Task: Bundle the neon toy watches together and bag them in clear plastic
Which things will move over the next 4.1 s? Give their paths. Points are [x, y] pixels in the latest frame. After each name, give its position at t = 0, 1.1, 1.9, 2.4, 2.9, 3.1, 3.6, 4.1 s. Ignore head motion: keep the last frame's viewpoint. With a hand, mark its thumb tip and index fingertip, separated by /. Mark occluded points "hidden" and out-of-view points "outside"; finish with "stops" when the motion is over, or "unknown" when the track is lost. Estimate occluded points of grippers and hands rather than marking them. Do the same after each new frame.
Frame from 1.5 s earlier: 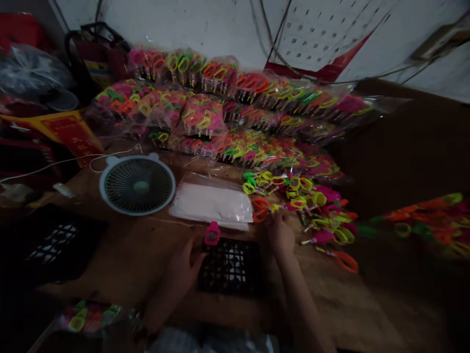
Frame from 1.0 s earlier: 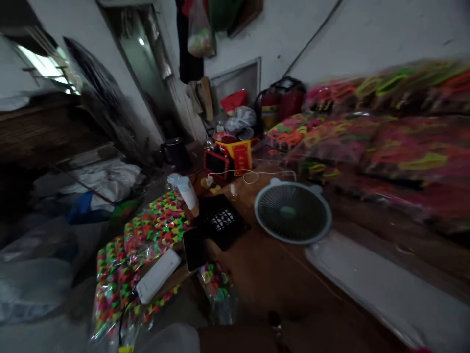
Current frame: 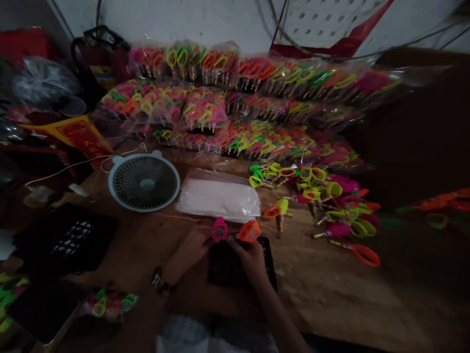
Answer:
black perforated plastic tray: [241, 263] [243, 263] [245, 262] [251, 261] [263, 253] stops
orange toy watch: [249, 231] [232, 246] [231, 252] [225, 254] [251, 238] [252, 237] [259, 248] [259, 248]
yellow toy watch: [282, 206] [282, 206] [282, 206] [282, 206] [282, 206] [274, 235] [245, 251] [251, 279]
orange toy watch: [271, 213] [271, 213] [271, 213] [271, 213] [271, 213] [255, 232] [257, 234] [258, 235]
left hand: [214, 240]/[219, 238] [213, 239]/[219, 237] [212, 240]/[218, 237] [207, 236]/[213, 227] [237, 227]/[237, 208] [243, 221]/[247, 208] [241, 218]/[248, 212] [241, 240]/[241, 214]
right hand: [229, 239]/[231, 238] [217, 259]/[216, 253] [215, 258]/[215, 257] [223, 255]/[222, 248] [287, 228]/[285, 226] [264, 244]/[259, 237] [225, 260]/[224, 252] [240, 254]/[238, 246]

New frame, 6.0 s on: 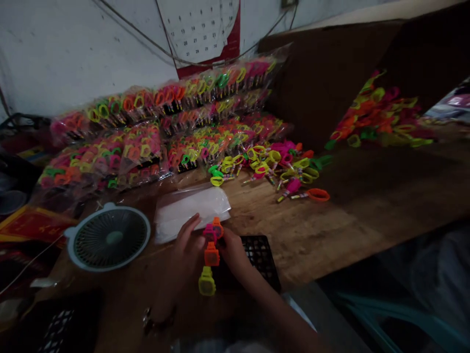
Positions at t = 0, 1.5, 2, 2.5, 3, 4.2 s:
orange toy watch: [217, 225] [204, 211] stops
pink toy watch: [294, 186] [214, 236] [201, 240] [210, 226] stops
orange toy watch: [318, 195] [318, 195] [318, 195] [321, 196] [237, 231] [211, 242]
right hand: [216, 242]/[210, 236] [206, 250]/[203, 246] [205, 250]/[198, 253] [297, 201]/[297, 196] [224, 242]/[224, 237] [227, 184]/[222, 174]

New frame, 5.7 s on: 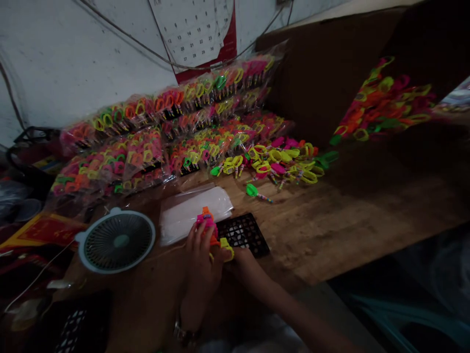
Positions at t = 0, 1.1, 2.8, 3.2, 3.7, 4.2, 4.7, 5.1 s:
black perforated plastic tray: [240, 238] [240, 238] [233, 252] [233, 252] [234, 253] stops
yellow toy watch: [226, 251] [214, 272] stops
green toy watch: [253, 191] [224, 237] [212, 245] stops
pink toy watch: hidden [263, 174] [225, 222] [225, 217] [212, 220] [214, 226] stops
yellow toy watch: hidden hidden [252, 177] [252, 177] [252, 177] [252, 176] [245, 202] [229, 214]
left hand: [223, 248]/[215, 225] [216, 266]/[216, 254] [208, 294]/[218, 274] unknown
right hand: [222, 260]/[217, 265] [218, 254]/[214, 251] [216, 238]/[214, 234] [218, 236]/[214, 232] [214, 236]/[208, 236] [253, 191]/[247, 181] [233, 210]/[230, 207] [223, 230]/[220, 230]

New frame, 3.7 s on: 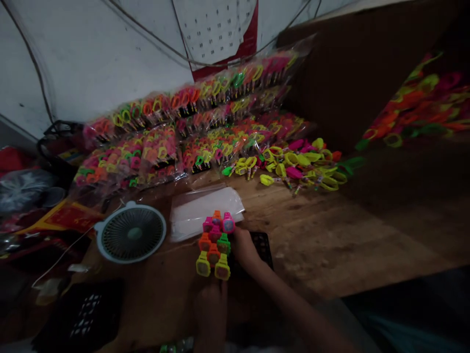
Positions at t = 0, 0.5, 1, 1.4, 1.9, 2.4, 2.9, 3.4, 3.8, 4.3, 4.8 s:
yellow toy watch: [267, 180] [267, 179] [257, 206] [240, 217] [226, 225] stops
pink toy watch: [294, 174] [294, 174] [294, 174] [294, 174] [294, 174] [264, 204] [261, 220] [234, 242] [228, 239] stops
yellow toy watch: hidden hidden hidden hidden hidden [249, 202] [250, 201] [250, 201] [250, 201] [251, 203] [246, 244]
right hand: [225, 238]/[218, 237] [267, 194]/[261, 184] [245, 213]/[242, 209] [234, 232]/[230, 232] [273, 195]/[267, 187] [274, 211]/[273, 202] [253, 232]/[250, 227] [229, 254]/[223, 254] [229, 256]/[218, 256] [263, 210]/[260, 209] [238, 259]/[235, 251]

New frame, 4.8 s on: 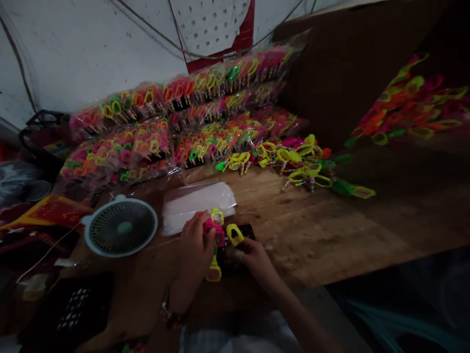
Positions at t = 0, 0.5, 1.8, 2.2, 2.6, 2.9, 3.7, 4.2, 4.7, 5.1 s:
yellow toy watch: [234, 234] [225, 252] hidden [199, 271] stops
pile of neon toy watches: [295, 161] [295, 161] [275, 161] [273, 197] [281, 192] [276, 197] stops
yellow toy watch: hidden hidden hidden [252, 222] [252, 229] [243, 230] [218, 229] [211, 235] [209, 231] [211, 236]
left hand: [212, 228]/[208, 212] [204, 251]/[213, 237] unknown
right hand: [228, 250]/[225, 243] [221, 267]/[217, 260] [270, 152]/[273, 153] [265, 199]/[256, 187] [261, 221]/[251, 214] [251, 222]/[243, 217] [205, 239]/[205, 241] [208, 242]/[200, 241] [207, 240]/[199, 237] [209, 243]/[202, 243]

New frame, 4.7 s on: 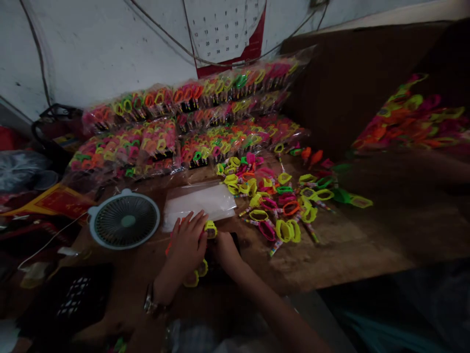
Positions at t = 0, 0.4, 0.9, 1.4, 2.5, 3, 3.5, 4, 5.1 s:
yellow toy watch: hidden hidden hidden hidden [258, 217] [229, 231] [226, 254] [214, 254] [212, 246]
pink toy watch: [267, 230] [267, 230] [267, 230] [267, 230] [265, 231] [254, 242] [254, 242] [254, 242] [258, 245]
left hand: [203, 233]/[208, 216] [206, 235]/[214, 221] [207, 239]/[215, 224] [206, 240]/[213, 229] [178, 226]/[186, 217] [194, 242]/[208, 227] [196, 246]/[209, 233] [197, 247]/[208, 233] [206, 243]/[216, 235]
right hand: [207, 239]/[199, 235] [209, 241]/[202, 241] [209, 243]/[204, 242] [209, 246]/[204, 244] [272, 222]/[270, 224] [222, 245]/[221, 242] [221, 265]/[216, 259] [215, 262]/[208, 261] [250, 256]/[250, 257]

